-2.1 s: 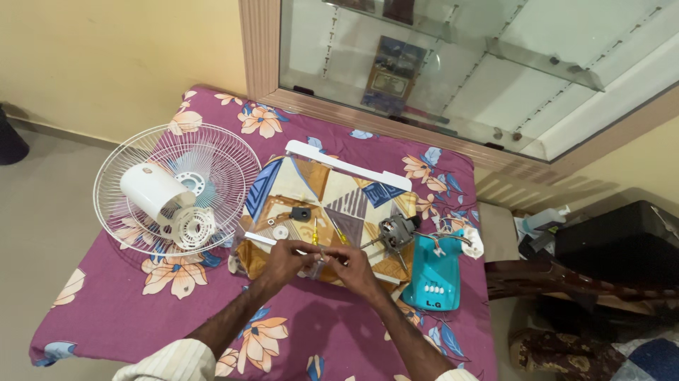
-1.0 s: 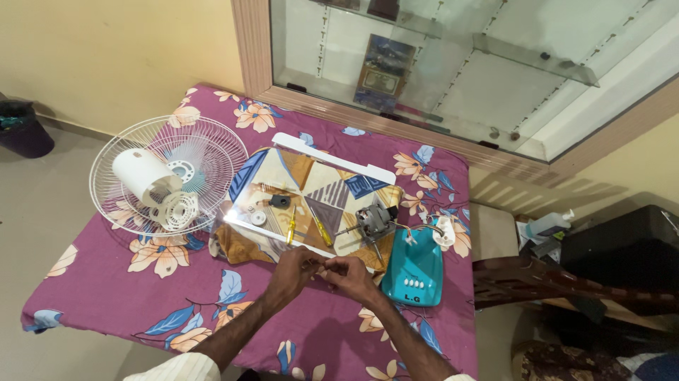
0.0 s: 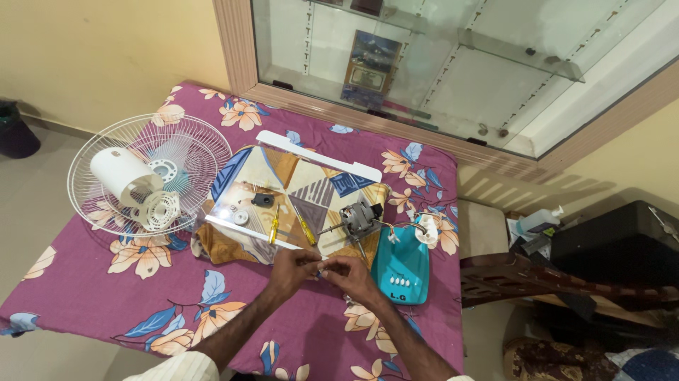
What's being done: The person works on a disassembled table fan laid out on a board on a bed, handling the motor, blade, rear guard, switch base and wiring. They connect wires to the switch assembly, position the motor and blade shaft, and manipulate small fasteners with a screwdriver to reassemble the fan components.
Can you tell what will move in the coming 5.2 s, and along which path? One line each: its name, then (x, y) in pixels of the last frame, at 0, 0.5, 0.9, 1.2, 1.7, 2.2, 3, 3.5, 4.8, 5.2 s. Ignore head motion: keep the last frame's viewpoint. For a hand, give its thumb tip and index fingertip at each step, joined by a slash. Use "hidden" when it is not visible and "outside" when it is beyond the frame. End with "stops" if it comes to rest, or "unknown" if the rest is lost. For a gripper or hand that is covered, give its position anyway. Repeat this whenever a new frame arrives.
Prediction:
short thin wire piece: (319, 266) (305, 255) (294, 247) (288, 243) (286, 243) (302, 250) (358, 262) (386, 248) (395, 251) (382, 266)
left hand: (319, 264)/(318, 258) (302, 255)/(302, 250) (292, 248)/(293, 242) (287, 242)/(286, 232) (287, 242)/(286, 238) (299, 252)/(298, 247) (355, 263)/(358, 261) (389, 243)/(391, 245) (391, 243)/(395, 251) (378, 252)/(382, 263)
right hand: (324, 275)/(321, 268) (309, 264)/(307, 258) (298, 250)/(298, 245) (291, 246)/(291, 240) (291, 246)/(288, 238) (304, 251)/(300, 249) (363, 261)/(358, 265) (395, 248)/(389, 248) (404, 256)/(401, 244) (391, 264)/(384, 253)

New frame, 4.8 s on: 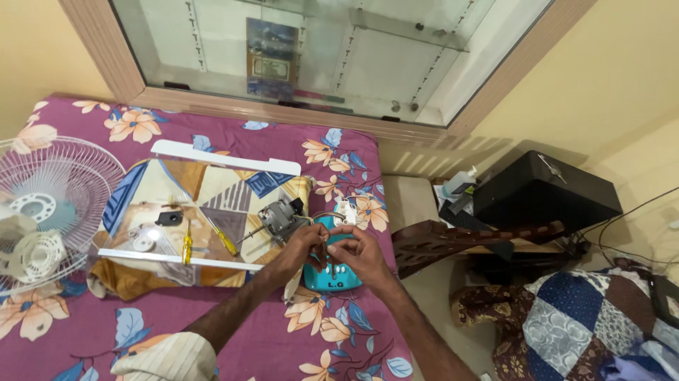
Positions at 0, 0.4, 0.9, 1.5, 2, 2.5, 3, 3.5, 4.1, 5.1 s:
short thin wire piece: (325, 243) (316, 261) (317, 272) (342, 288) (341, 288) (326, 268) (313, 266) (309, 265) (295, 261) (300, 258)
left hand: (319, 236)/(326, 243) (310, 248)/(317, 258) (312, 260)/(319, 267) (314, 261)/(322, 267) (314, 253)/(322, 261) (313, 244)/(320, 256) (297, 239)/(309, 255) (291, 239)/(305, 252) (285, 239)/(295, 254) (299, 257)/(301, 267)
right hand: (333, 247)/(331, 235) (322, 258)/(314, 248) (339, 273)/(336, 266) (364, 290)/(362, 288) (365, 294)/(367, 294) (340, 274)/(340, 267) (333, 269)/(330, 261) (332, 266)/(328, 254) (318, 266)/(308, 255) (310, 261)/(304, 253)

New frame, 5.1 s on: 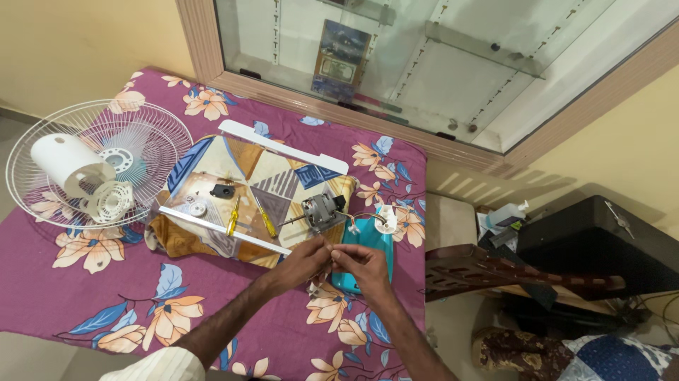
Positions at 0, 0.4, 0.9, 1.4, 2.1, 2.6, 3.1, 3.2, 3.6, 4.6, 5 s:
grey fan motor with shaft: (320, 211) (320, 211) (320, 211) (320, 211) (320, 211) (320, 211) (320, 211) (320, 211) (321, 205) (309, 206) (280, 205)
teal fan base with switches: (366, 243) (366, 243) (366, 243) (366, 243) (366, 243) (366, 243) (366, 243) (366, 243) (366, 243) (354, 253) (392, 228)
short thin wire piece: (329, 250) (332, 255) (328, 266) (341, 285) (363, 219) (364, 215) (365, 217) (364, 217) hidden hidden hidden
left hand: (329, 248)/(328, 258) (333, 250)/(329, 260) (326, 254)/(319, 260) (323, 274)/(326, 274) (348, 230)/(356, 223) (343, 230)/(347, 224) (349, 235)/(353, 225) (346, 236)/(351, 228) (323, 208)/(329, 219) (308, 225)/(302, 190) (275, 226)/(277, 190)
right hand: (338, 254)/(333, 246) (341, 258)/(336, 250) (340, 288)/(338, 287) (359, 300)/(358, 293) (373, 230)/(371, 222) (382, 229)/(381, 223) (396, 240)/(396, 235) (398, 244)/(398, 239) (389, 262)/(387, 263) (348, 237)/(362, 216) (343, 232)/(345, 208)

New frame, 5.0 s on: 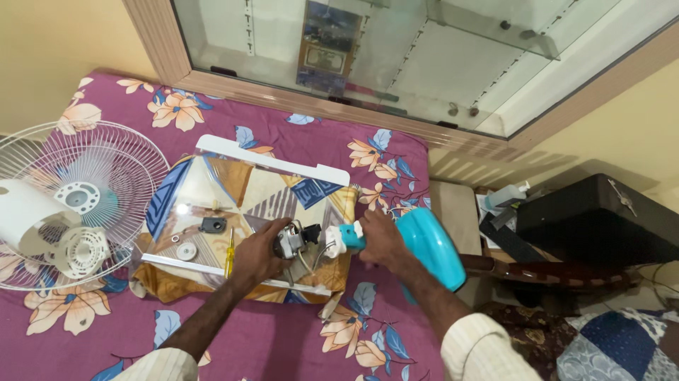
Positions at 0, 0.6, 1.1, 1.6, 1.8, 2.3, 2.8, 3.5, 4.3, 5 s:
grey fan motor with shaft: (293, 239) (279, 237) (275, 233) (276, 231) (279, 234) stops
teal fan base with switches: (416, 247) (419, 265) (413, 279) (406, 307) (408, 294) (406, 293) (403, 301) (409, 291) (389, 284) (387, 283)
left hand: (291, 265)/(288, 222) (286, 261)/(266, 224) (288, 250)/(256, 229) (288, 252)/(258, 229) (285, 236)/(266, 238) (279, 238)/(267, 233) (279, 233)/(271, 231) (276, 232)/(268, 241) stops
right hand: (364, 257)/(364, 231) (367, 257)/(366, 238) (364, 271)/(363, 254) (362, 293)/(361, 279) (364, 292)/(355, 280) (365, 295)/(358, 288) (353, 291)/(342, 291) (351, 285)/(351, 270) (346, 271)/(354, 246) (358, 283)/(363, 249)

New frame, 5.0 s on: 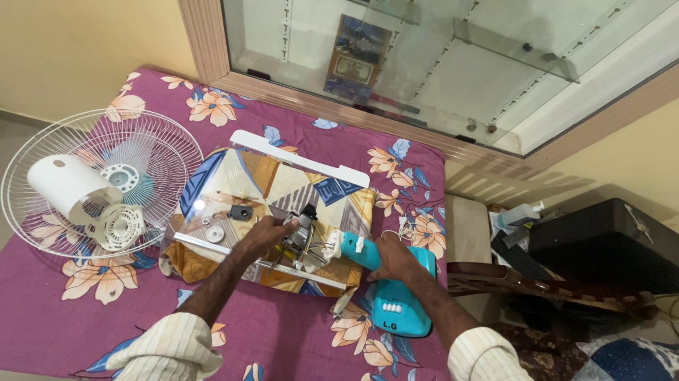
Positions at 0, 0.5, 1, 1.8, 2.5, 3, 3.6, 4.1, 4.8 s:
teal fan base with switches: (399, 285) (408, 292) (409, 294) (416, 300) (410, 301) (415, 296) (417, 293) (415, 291) (410, 296)
left hand: (297, 222)/(288, 231) (297, 223)/(290, 230) (298, 222)/(286, 232) (316, 265)/(324, 251) (320, 219)/(321, 216) (316, 245)/(317, 217) (311, 243)/(313, 225) (307, 245)/(310, 228) (302, 257)/(298, 219)
right hand: (371, 281)/(378, 248) (377, 276)/(388, 252) (375, 280)/(388, 252) (384, 284)/(398, 256) (384, 279)/(401, 252) (385, 278)/(401, 251) (386, 280)/(397, 250) (382, 279)/(391, 246) (378, 284)/(388, 252)

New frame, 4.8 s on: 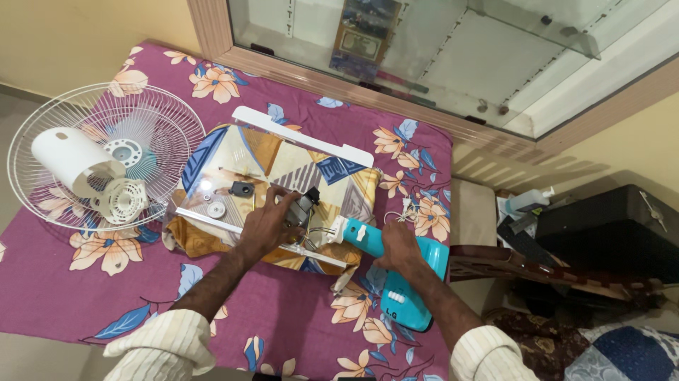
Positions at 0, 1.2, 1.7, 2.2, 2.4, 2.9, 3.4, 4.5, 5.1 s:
grey fan motor with shaft: (299, 211) (284, 204) stops
left hand: (301, 234)/(297, 196) (319, 225)/(319, 224) (322, 242)/(320, 239) (316, 227)/(319, 223) (322, 228)/(330, 217) (321, 225)/(326, 224) (316, 208)/(328, 202) (318, 199)/(318, 197) (323, 211)/(319, 196)

